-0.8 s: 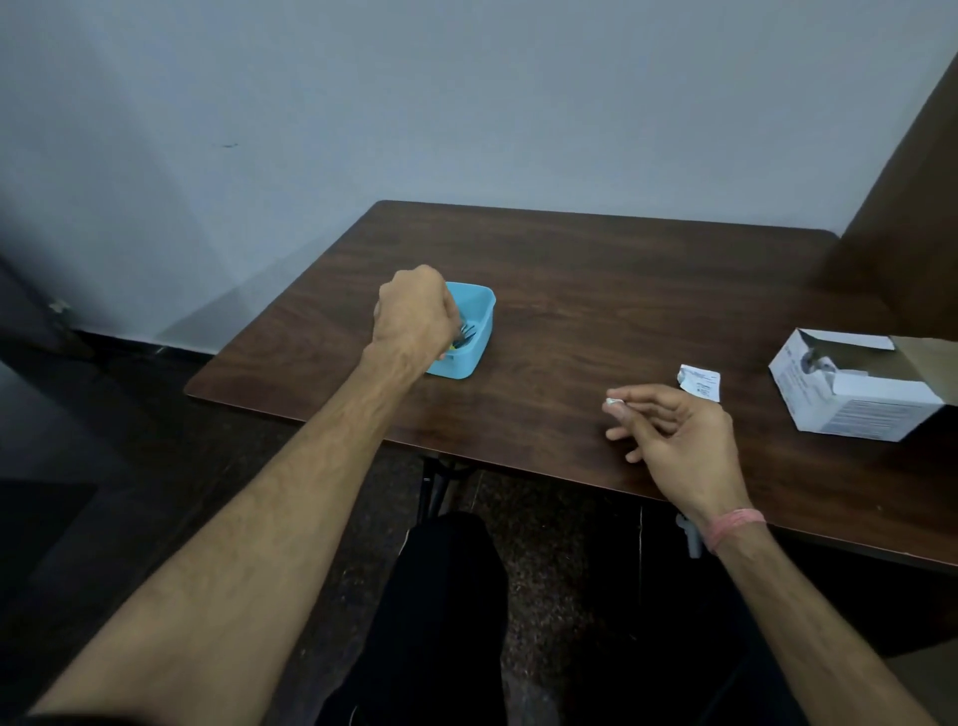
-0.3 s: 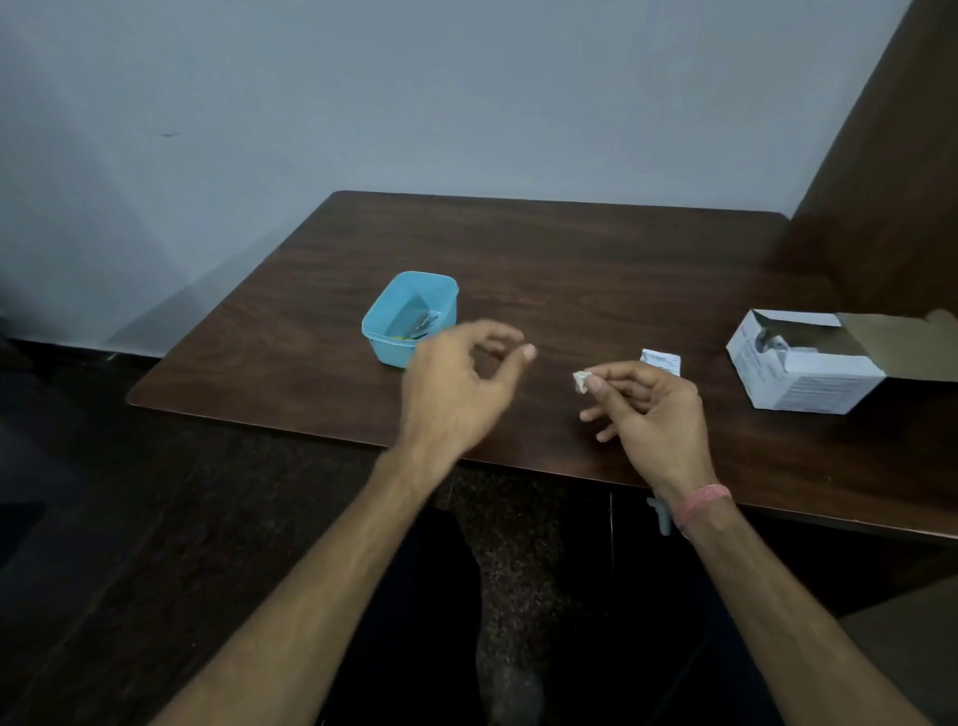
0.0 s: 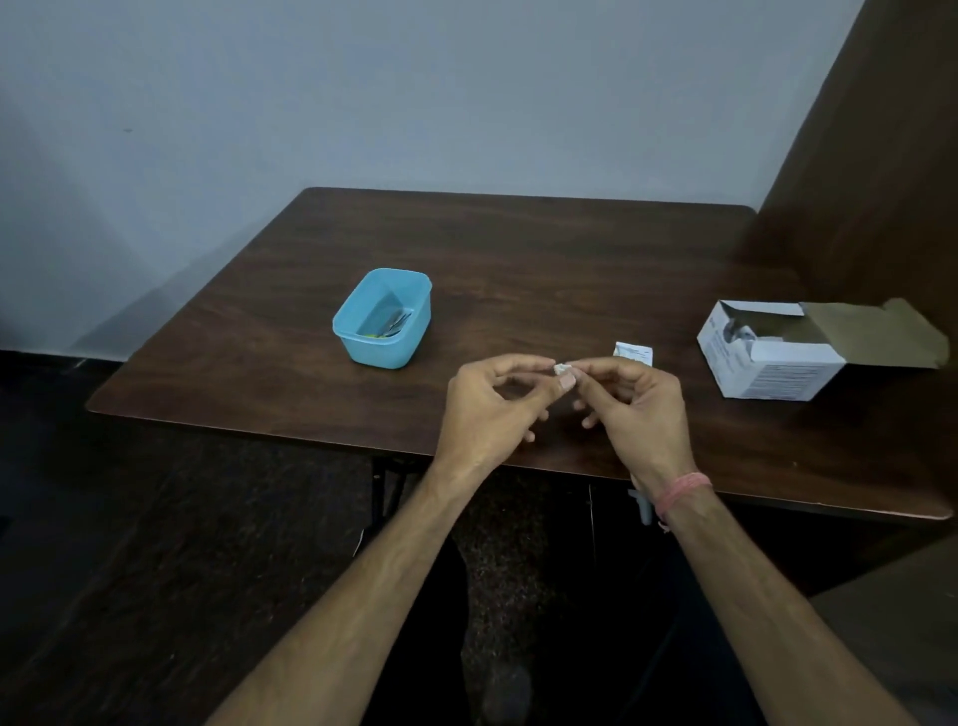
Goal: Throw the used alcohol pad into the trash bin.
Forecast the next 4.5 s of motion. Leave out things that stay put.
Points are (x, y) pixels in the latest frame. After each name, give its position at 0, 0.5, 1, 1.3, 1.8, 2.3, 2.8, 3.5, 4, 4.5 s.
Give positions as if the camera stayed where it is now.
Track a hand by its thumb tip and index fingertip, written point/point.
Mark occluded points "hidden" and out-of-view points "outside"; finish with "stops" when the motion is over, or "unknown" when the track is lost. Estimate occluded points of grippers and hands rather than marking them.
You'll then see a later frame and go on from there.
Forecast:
small white alcohol pad: (563, 370) (557, 376) (553, 384) (551, 389) (550, 389) (553, 397) (547, 395) (662, 352) (651, 355) (634, 353)
left hand: (567, 375)/(552, 367) (552, 380)/(553, 369) (541, 381)/(543, 383) (539, 369)/(553, 382) (553, 394)/(548, 392) (550, 391)/(542, 395) (544, 395)/(522, 387) (574, 353)/(609, 328) (611, 358)/(632, 363) (620, 358)/(612, 360)
right hand: (575, 376)/(571, 371) (569, 380)/(567, 381) (565, 383)/(564, 385) (564, 385)/(561, 384) (559, 393)/(556, 386) (565, 387)/(557, 384) (554, 381)/(549, 376) (659, 355)/(660, 356) (649, 353)/(645, 359) (625, 363)/(635, 363)

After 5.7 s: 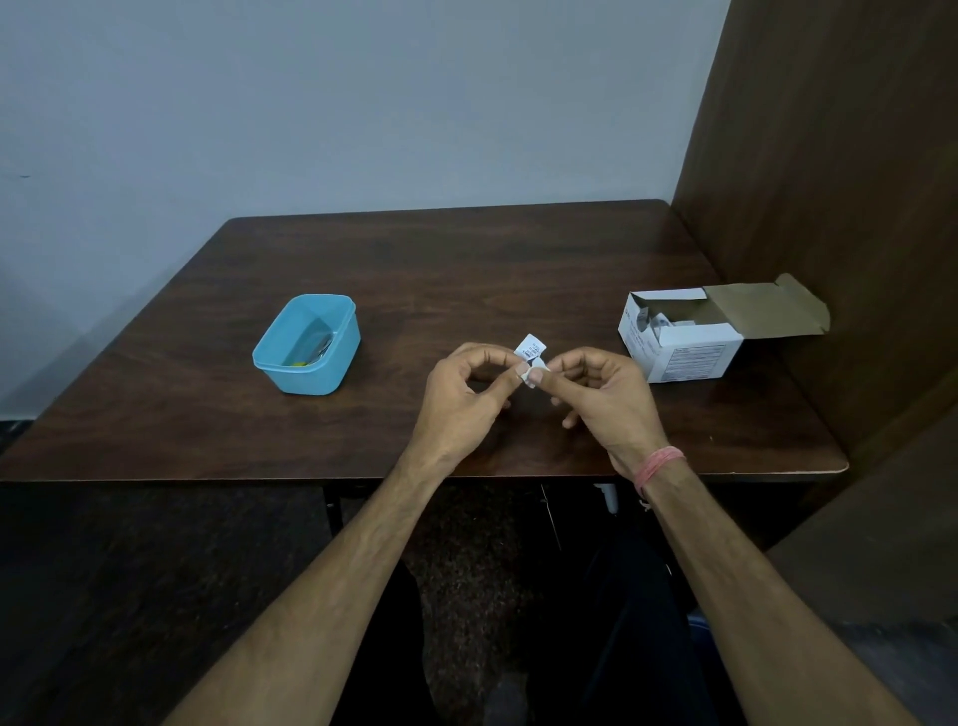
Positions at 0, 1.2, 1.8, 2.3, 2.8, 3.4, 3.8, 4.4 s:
white printed pad wrapper: (530, 350) (529, 371) (533, 372) (531, 379) (525, 378) (526, 377) (534, 380) (577, 379)
left hand: (521, 368)/(524, 368) (516, 369)/(523, 365) (522, 382)/(531, 368) (521, 374)/(536, 366) (525, 383)/(530, 369) (526, 382)/(522, 360) (533, 384)/(527, 353) (568, 384)/(548, 366)
right hand: (531, 374)/(546, 377) (543, 379)/(544, 374) (546, 378)/(543, 378) (537, 382)/(542, 382) (544, 378)/(534, 381) (545, 374)/(533, 379) (542, 366)/(539, 379) (588, 382)/(587, 369)

